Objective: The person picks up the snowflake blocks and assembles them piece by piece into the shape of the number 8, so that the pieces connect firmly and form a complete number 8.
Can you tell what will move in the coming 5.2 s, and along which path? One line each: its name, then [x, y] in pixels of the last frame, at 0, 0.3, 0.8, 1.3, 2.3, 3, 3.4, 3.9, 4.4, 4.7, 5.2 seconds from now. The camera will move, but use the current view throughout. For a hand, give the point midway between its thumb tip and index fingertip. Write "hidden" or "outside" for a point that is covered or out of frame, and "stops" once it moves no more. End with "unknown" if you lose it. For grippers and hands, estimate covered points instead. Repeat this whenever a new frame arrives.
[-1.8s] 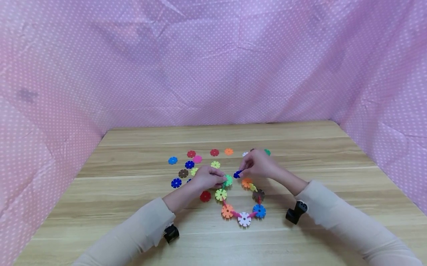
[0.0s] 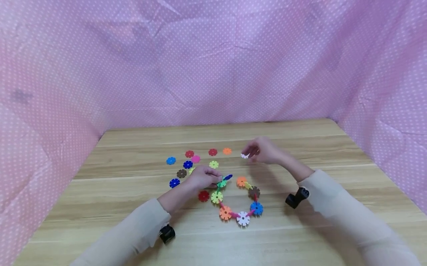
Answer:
dark blue snowflake block: [228, 177] [229, 178] [228, 176] [228, 176] [228, 177] [223, 180] [221, 180] stops
white snowflake block: [245, 155] [245, 155] [244, 154] [238, 165] [234, 173] [231, 176] [228, 177] stops
green snowflake block: [264, 151] [264, 151] [264, 151] [264, 151] [264, 151] [264, 151] [263, 151] [262, 150] [260, 153] [249, 160] [235, 174]
left hand: [220, 180] [221, 180] [220, 180] [219, 179] [220, 180] [228, 174] [225, 175] [223, 176] stops
right hand: [246, 159] [246, 154] [243, 154] [237, 163] [234, 172] [233, 174] [245, 156] [261, 151] [261, 154] [250, 161] [235, 175]

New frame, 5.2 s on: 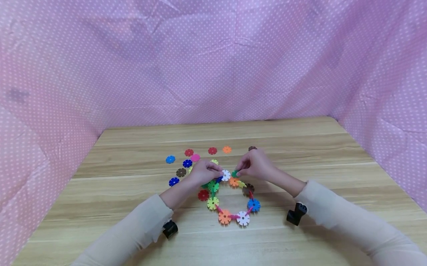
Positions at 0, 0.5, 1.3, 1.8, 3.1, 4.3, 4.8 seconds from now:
multicolored snowflake block chain: [233, 200] [234, 201] [233, 201] [233, 201] [240, 200] [257, 191] [257, 191]
dark blue snowflake block: [219, 180] [219, 179] [216, 180] [215, 181] [222, 184] [239, 190] [239, 191]
white snowflake block: [225, 175] [225, 176] [222, 175] [221, 176] [228, 180] [237, 182] [236, 183]
left hand: [221, 174] [221, 174] [218, 174] [216, 176] [223, 179] [231, 184] [204, 193]
right hand: [235, 175] [231, 177] [234, 178] [241, 179] [241, 176] [241, 184] [239, 185]

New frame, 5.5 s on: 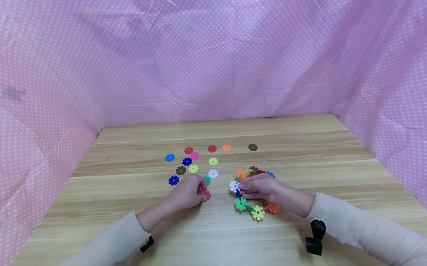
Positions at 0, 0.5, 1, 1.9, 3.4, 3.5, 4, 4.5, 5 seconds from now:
red snowflake block: [206, 195] [206, 197] [210, 192] [227, 183] hidden [228, 181] stops
green snowflake block: [206, 180] [206, 180] hidden hidden [204, 180] [206, 180] [218, 172] [223, 174] [225, 176]
left hand: [204, 199] [206, 198] [209, 194] [227, 182] [204, 184] [205, 182] [217, 171] [223, 172] [226, 174]

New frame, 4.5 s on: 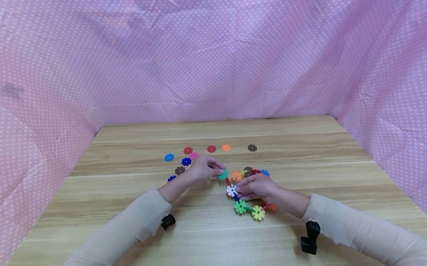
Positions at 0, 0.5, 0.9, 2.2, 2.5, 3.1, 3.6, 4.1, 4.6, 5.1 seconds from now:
white snowflake block: [232, 191] [232, 192] [232, 192] [234, 187] [237, 188] stops
red snowflake block: [228, 182] [228, 184] [230, 184] [231, 179] [235, 180] [238, 180] [236, 181] stops
green snowflake block: [223, 174] [225, 176] [226, 177] [228, 172] [232, 173] [236, 173] [234, 174] stops
white snowflake block: [213, 174] [213, 174] [213, 174] [213, 174] [213, 174] [213, 174] [219, 174] [222, 173] stops
left hand: [223, 172] [226, 175] [227, 175] [225, 172] [218, 167] [212, 176] [216, 175] [218, 173] [219, 173] [224, 171]
right hand: [234, 190] [235, 192] [236, 192] [229, 171] [232, 171] [237, 171] [235, 172] stops

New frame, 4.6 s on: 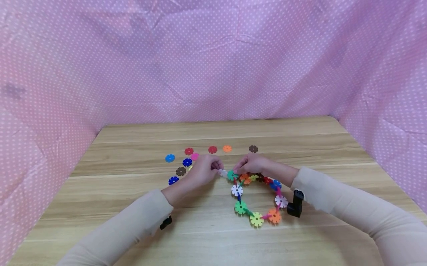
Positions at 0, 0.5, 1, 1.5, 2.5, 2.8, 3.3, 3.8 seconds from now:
dark blue snowflake block: [239, 199] [239, 199] [242, 194] [235, 191] stops
white snowflake block: [237, 191] [238, 191] [240, 186] [235, 183] stops
red snowflake block: [235, 183] [236, 183] [238, 178] stops
green snowflake block: [232, 175] [233, 175] [234, 172] [234, 169] stops
white snowflake block: [223, 173] [225, 171] [227, 168] [229, 164] stops
dark blue snowflake block: hidden hidden hidden hidden [190, 180] [190, 181] [212, 169] [223, 158]
left hand: [220, 173] [224, 171] [227, 168] [226, 164] [188, 182] [189, 184] [211, 168] [221, 156]
right hand: [233, 174] [233, 174] [234, 171] [235, 168] stops

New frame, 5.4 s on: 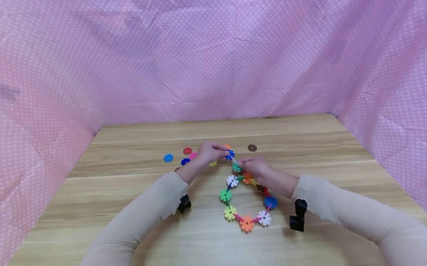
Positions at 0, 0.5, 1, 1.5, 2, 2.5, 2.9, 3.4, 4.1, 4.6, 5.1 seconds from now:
yellow snowflake block: [213, 163] [213, 163] [213, 163] [215, 160] [221, 155] [225, 157] stops
dark blue snowflake block: hidden hidden hidden hidden hidden hidden hidden hidden [172, 180] [179, 176] [208, 156]
left hand: [227, 153] [226, 155] [212, 159] [212, 161] [218, 155] [221, 157] [223, 157] [212, 156] [169, 184] [173, 176] [205, 155]
right hand: [237, 165] [229, 156] stops

